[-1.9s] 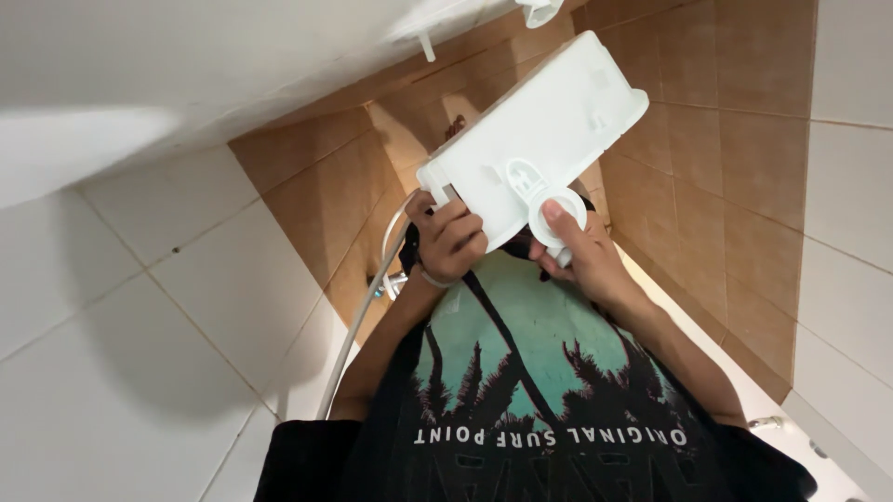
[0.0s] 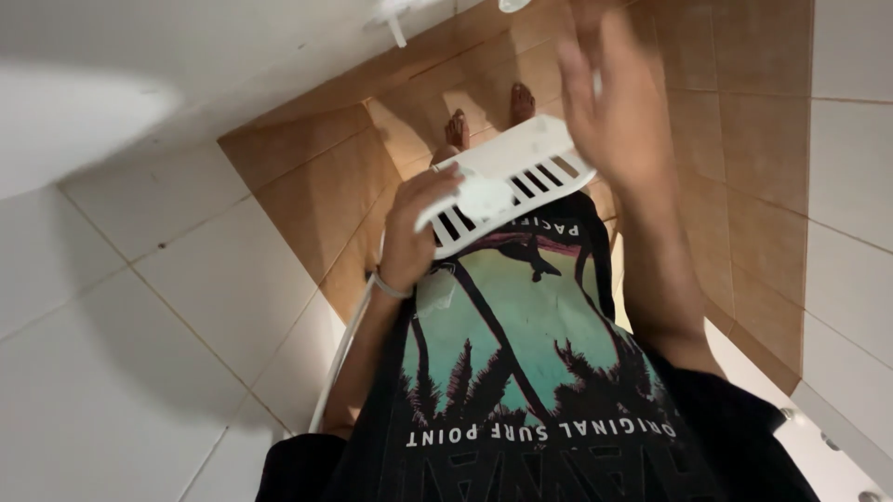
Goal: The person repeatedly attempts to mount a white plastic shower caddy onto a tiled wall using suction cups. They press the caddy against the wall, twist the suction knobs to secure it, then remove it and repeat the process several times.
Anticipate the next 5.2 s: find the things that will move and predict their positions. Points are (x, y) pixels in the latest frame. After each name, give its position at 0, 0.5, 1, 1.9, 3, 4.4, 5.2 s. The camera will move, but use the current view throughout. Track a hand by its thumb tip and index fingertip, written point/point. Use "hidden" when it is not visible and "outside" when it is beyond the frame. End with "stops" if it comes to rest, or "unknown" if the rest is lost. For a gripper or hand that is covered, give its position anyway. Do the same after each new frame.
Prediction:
white plastic shower caddy: (502, 184) (492, 184) (499, 179) (500, 178) (499, 133) (490, 68) (492, 66)
white suction cup: (483, 197) (460, 164) (474, 171) (489, 188) (424, 129) (403, 53) (402, 55)
white suction cup: (513, 4) hidden hidden (546, 130) (534, 62) outside outside
small white locking knob: hidden hidden hidden hidden (624, 79) outside outside
left hand: (431, 217)/(458, 180) (440, 191)/(439, 164) (446, 193)/(447, 160) (434, 208)/(456, 175) (424, 144)/(419, 123) (410, 79)/(398, 60) (410, 81)/(397, 58)

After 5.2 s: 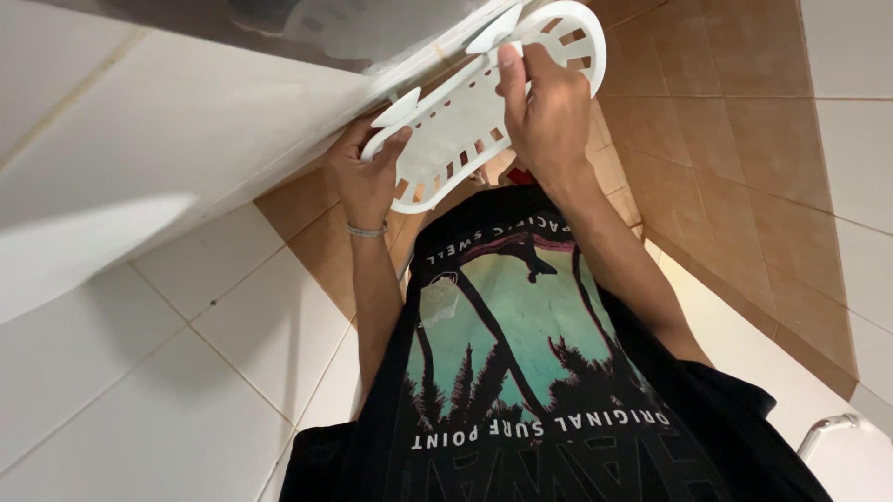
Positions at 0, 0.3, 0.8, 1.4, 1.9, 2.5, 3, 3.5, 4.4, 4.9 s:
white plastic shower caddy: (477, 112) (475, 112) (476, 113) (480, 109) (491, 113) (515, 94) (500, 96) (502, 92) stops
white suction cup: (398, 109) (399, 109) (401, 109) (402, 104) (408, 108) (413, 100) (412, 89) (411, 82) (421, 82) (420, 81)
white suction cup: (494, 29) (498, 30) (499, 32) (500, 28) (507, 31) (514, 23) (517, 24) (518, 17) stops
small white locking knob: (508, 52) (510, 52) (512, 51) (510, 46) (515, 50) (523, 42) (525, 45) (527, 36) stops
small white locking knob: hidden hidden hidden (578, 91) (535, 140) (496, 136) (463, 133) (424, 111) (431, 106) (430, 103)
left hand: (406, 130)/(394, 111) (406, 131)/(394, 109) (409, 130)/(395, 110) (407, 129)/(393, 108) (413, 131)/(402, 113) (416, 121)/(412, 105) (412, 115)/(398, 104) (408, 110)/(388, 98) (415, 110)/(397, 98) (415, 110)/(399, 98)
right hand: (504, 51)/(512, 68) (531, 38)/(530, 42) (502, 59)/(521, 49) (572, 40)/(593, 35) (527, 147)/(538, 113) (419, 107)/(434, 79) (445, 135)/(460, 112) (419, 116)/(437, 98) (437, 110)/(451, 95) (420, 109)/(452, 116)

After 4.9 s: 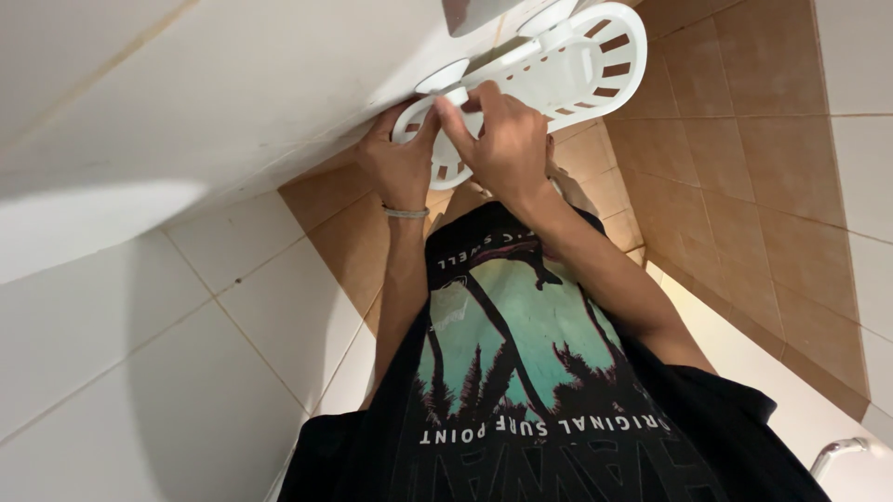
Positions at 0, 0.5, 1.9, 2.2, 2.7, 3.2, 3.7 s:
white plastic shower caddy: (527, 89) (526, 90) (521, 100) (526, 93) (497, 107) (473, 111) (457, 112)
white suction cup: (442, 77) (445, 80) (444, 82) (448, 74) (415, 98) (395, 94) (381, 91)
white suction cup: (547, 18) (551, 19) (554, 21) (558, 10) (516, 40) (496, 46) (473, 47)
small white locking knob: (555, 36) (558, 39) (559, 39) (563, 30) (523, 56) (501, 61) (478, 61)
small white locking knob: (452, 96) (453, 99) (452, 98) (455, 93) (421, 113) (401, 109) (387, 102)
left hand: (435, 105)/(420, 93) (437, 109)/(420, 95) (444, 114)/(419, 101) (453, 158)/(423, 126) (431, 111)/(430, 120) (418, 100)/(421, 129) (394, 92)/(415, 114)
right hand: (441, 102)/(472, 110) (475, 103)/(500, 118) (569, 29)/(567, 69) (568, 28)/(577, 36) (507, 74)/(528, 75) (482, 73)/(504, 86) (481, 62)/(463, 83)

